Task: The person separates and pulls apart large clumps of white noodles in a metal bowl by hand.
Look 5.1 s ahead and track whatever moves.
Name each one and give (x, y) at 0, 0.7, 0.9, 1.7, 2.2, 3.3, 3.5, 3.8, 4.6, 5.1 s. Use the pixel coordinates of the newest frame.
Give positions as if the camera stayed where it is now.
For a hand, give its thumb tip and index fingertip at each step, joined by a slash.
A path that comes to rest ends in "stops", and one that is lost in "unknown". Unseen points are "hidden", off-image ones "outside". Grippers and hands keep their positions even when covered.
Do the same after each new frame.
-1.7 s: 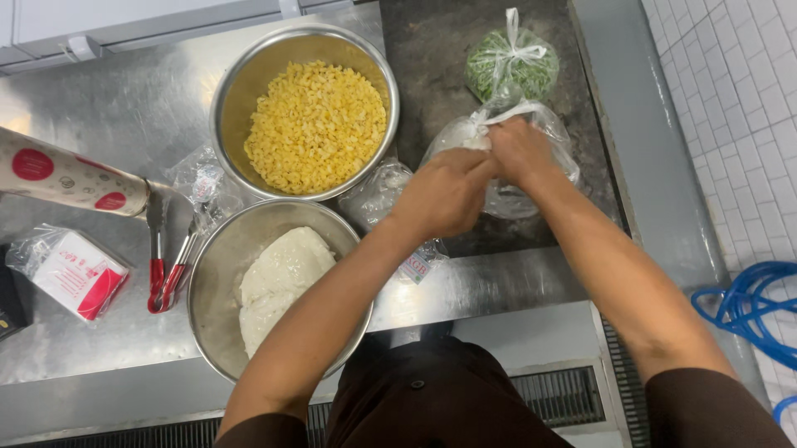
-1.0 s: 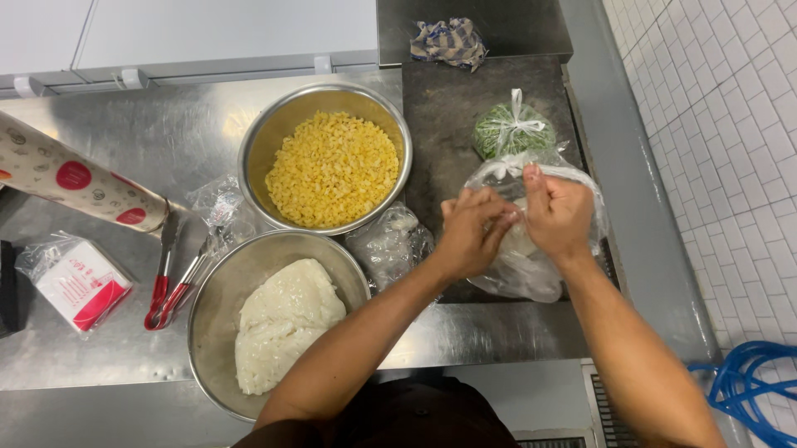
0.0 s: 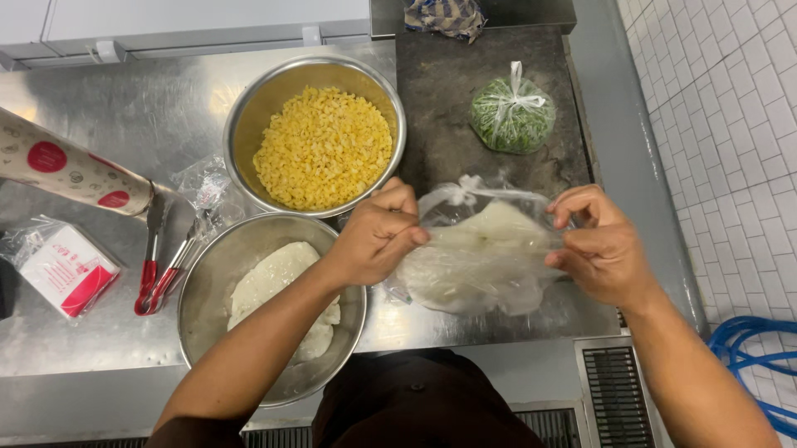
block of white noodles: (479, 249) (503, 241) (533, 218) (262, 356) (224, 335) (215, 314) (224, 320) (235, 321) hidden hidden
translucent white carrier bag: (473, 249) (501, 256) (491, 249) (537, 217) stops
clear plastic noodle wrapper: (479, 249) (504, 240) (533, 218) (283, 346) (237, 331) (226, 350) (244, 352) (240, 356) (220, 219) (199, 204)
crumpled clear printed wrapper: (394, 284) (394, 284) (394, 284) (394, 284) (394, 284) (394, 284) (394, 284) (394, 284) (391, 231) (386, 247)
left hand: (435, 249)/(414, 254) (491, 264)/(460, 246) (476, 275)/(449, 259) (272, 412)/(220, 374) (204, 368)/(198, 338) (220, 389)/(214, 373) (225, 402)/(216, 382) (196, 389)/(183, 375) (215, 223)/(204, 216) (184, 188)/(167, 184)
right hand: (543, 276)/(569, 272) (551, 227)/(540, 229) (591, 210)/(583, 217) (340, 308)/(339, 301) (262, 333)/(271, 299) (264, 338)/(266, 312) (216, 309)/(222, 274) (215, 327)/(212, 306) (401, 274)/(383, 238) (403, 261)/(395, 245)

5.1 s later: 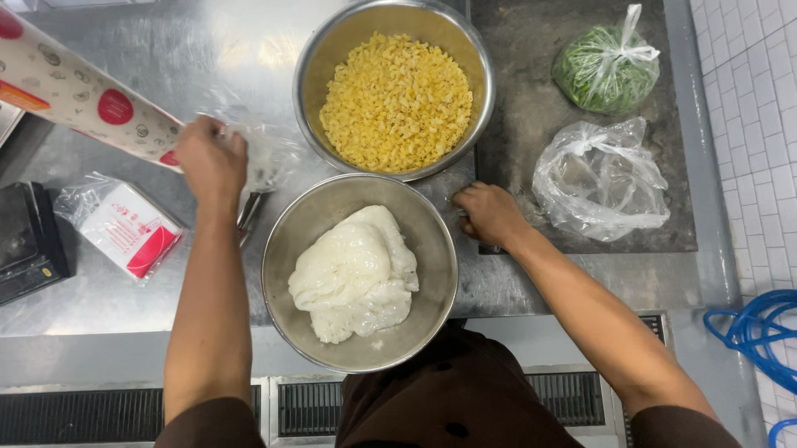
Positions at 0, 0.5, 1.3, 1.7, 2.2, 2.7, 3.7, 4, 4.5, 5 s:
steel bowl for white noodles: (360, 273) (360, 273) (360, 273) (360, 273) (376, 262) (365, 265) (366, 263) (362, 266) (365, 259) (371, 251)
mass of white noodles: (356, 276) (356, 276) (356, 276) (356, 276) (321, 291) (301, 290) (333, 283) (288, 298) (275, 301) (355, 264)
translucent white carrier bag: (600, 179) (600, 179) (568, 187) (597, 193) (438, 233) stops
clear plastic noodle wrapper: (255, 156) (571, 205) (557, 184) hidden hidden hidden hidden hidden hidden hidden
crumpled clear printed wrapper: (249, 143) (556, 196) (537, 187) hidden hidden hidden hidden hidden hidden hidden
crumpled clear printed wrapper: (458, 209) (578, 244) (561, 187) hidden hidden hidden hidden hidden hidden hidden
left hand: (239, 138)/(222, 133) (556, 214)/(580, 180) (558, 232)/(563, 220) (302, 277)/(284, 269) (264, 269)/(257, 272) (256, 276)/(248, 273) (258, 279)/(248, 276) (256, 282)/(246, 280) (255, 276)/(246, 275) (262, 273)/(255, 269)
right hand: (469, 223)/(460, 205) (554, 229)/(594, 157) (557, 200)/(559, 174) (612, 194)/(612, 164) (315, 285)/(287, 259) (311, 286)/(315, 271) (342, 264)/(338, 241) (293, 262)/(268, 238) (272, 259)/(265, 244) (320, 298)/(294, 271)

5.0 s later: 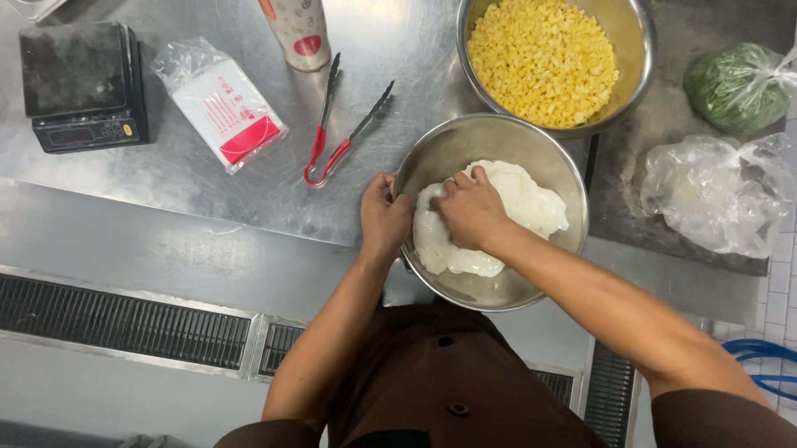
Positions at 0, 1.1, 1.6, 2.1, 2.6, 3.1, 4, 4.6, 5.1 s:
mass of white noodles: (492, 218) (490, 206) (475, 210) (465, 209) (489, 207) (491, 213) (483, 199) (494, 213) (493, 210)
right hand: (458, 240)/(436, 206) (557, 189)/(546, 171) (527, 230)/(502, 195) (522, 231)/(505, 192) (548, 202)/(558, 186) (534, 201)/(567, 205) (463, 264)/(476, 206) (566, 200)/(565, 176) (608, 151)/(605, 130)

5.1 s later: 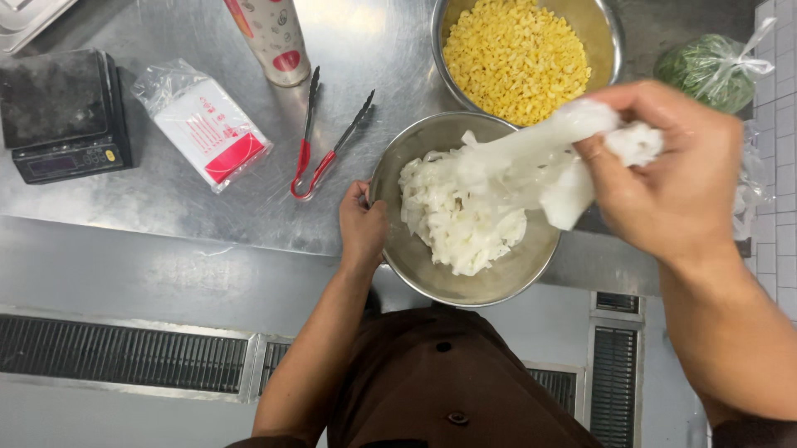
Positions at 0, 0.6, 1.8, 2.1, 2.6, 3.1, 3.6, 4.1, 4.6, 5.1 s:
mass of white noodles: (473, 199) (453, 211) (466, 208) (456, 207) (466, 205) (483, 199) (456, 207) (471, 212) (484, 216) (465, 215)
left hand: (383, 204)/(378, 195) (386, 205)/(382, 195) (384, 204)/(376, 198) (384, 202)/(378, 197) (384, 204)/(378, 196) (382, 204)/(377, 198) (384, 200)/(378, 194) (486, 217)/(468, 167) (459, 206)/(462, 196) (426, 192)/(435, 169)
right hand: (577, 133)/(573, 113) (493, 219)/(492, 198) (579, 135)/(553, 131) (493, 205)/(501, 181) (541, 168)/(541, 162) (605, 122)/(607, 124) (497, 198)/(488, 167) (504, 205)/(499, 162) (553, 169)/(546, 156) (479, 220)/(475, 190)

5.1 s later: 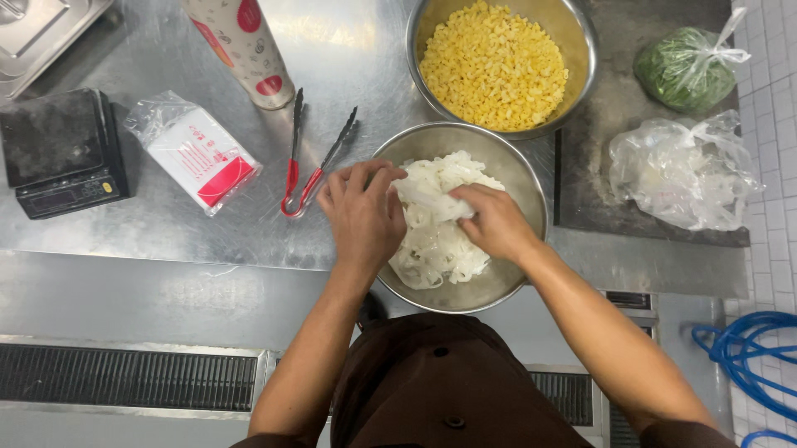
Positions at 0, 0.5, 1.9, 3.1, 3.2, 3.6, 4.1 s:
mass of white noodles: (442, 218) (450, 216) (464, 203) (446, 212) (453, 208) (456, 206) (459, 212)
left hand: (399, 198)/(405, 175) (420, 213)/(419, 198) (422, 226)/(416, 191) (447, 236)/(438, 196) (441, 220)/(436, 192) (408, 201)/(407, 182) (454, 201)/(445, 184)
right hand: (460, 221)/(453, 192) (490, 220)/(499, 191) (530, 177)/(543, 155) (474, 204)/(479, 183) (481, 191)/(488, 172) (507, 167)/(510, 149) (482, 183)/(472, 155)

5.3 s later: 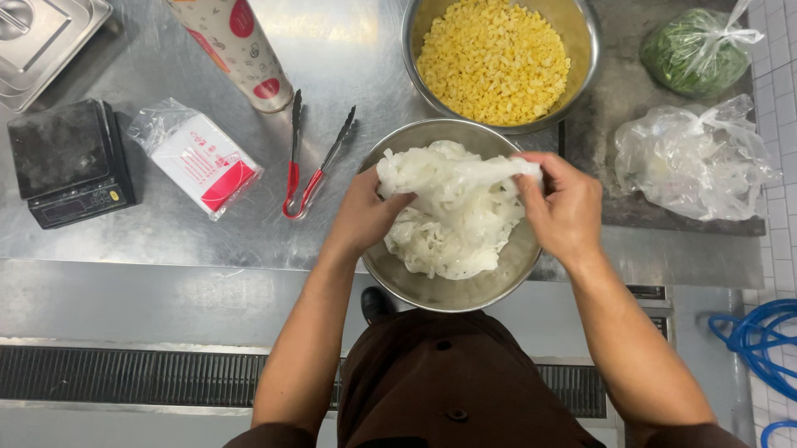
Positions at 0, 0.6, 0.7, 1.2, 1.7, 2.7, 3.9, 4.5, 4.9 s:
left hand: (412, 196)/(410, 173) (445, 186)/(454, 173) (445, 175)/(451, 185) (410, 179)/(410, 162) (414, 195)/(437, 166) (389, 191)/(402, 160) (413, 209)/(424, 164) (434, 186)/(420, 185) (434, 230)/(448, 202)
right hand: (515, 179)/(511, 162) (496, 168)/(504, 150) (485, 196)/(495, 156) (500, 201)/(501, 191) (430, 241)/(424, 201) (515, 145)/(518, 153) (474, 233)/(458, 187) (542, 160)/(521, 134) (468, 231)/(476, 189)

